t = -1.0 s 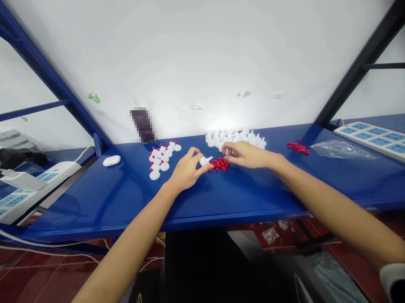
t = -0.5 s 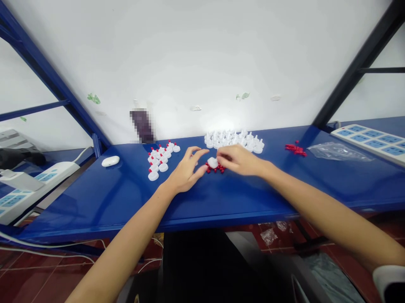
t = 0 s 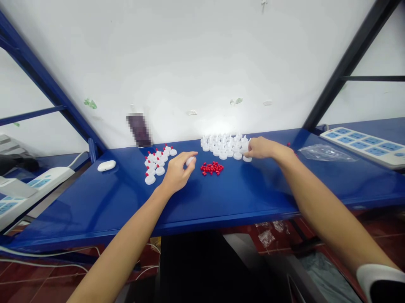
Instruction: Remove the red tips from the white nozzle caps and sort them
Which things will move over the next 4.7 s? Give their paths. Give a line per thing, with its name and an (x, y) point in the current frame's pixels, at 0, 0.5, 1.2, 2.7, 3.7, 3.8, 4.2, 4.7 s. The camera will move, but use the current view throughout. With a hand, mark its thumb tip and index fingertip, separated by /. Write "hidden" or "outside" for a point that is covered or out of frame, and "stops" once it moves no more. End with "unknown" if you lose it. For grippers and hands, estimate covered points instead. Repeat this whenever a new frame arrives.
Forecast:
white nozzle cap: (246, 148) (233, 155) (209, 168) stops
left hand: (194, 160)/(198, 155) (194, 163)/(199, 160) (211, 174)/(211, 160) (203, 171)/(201, 174) (202, 173)/(201, 176) stops

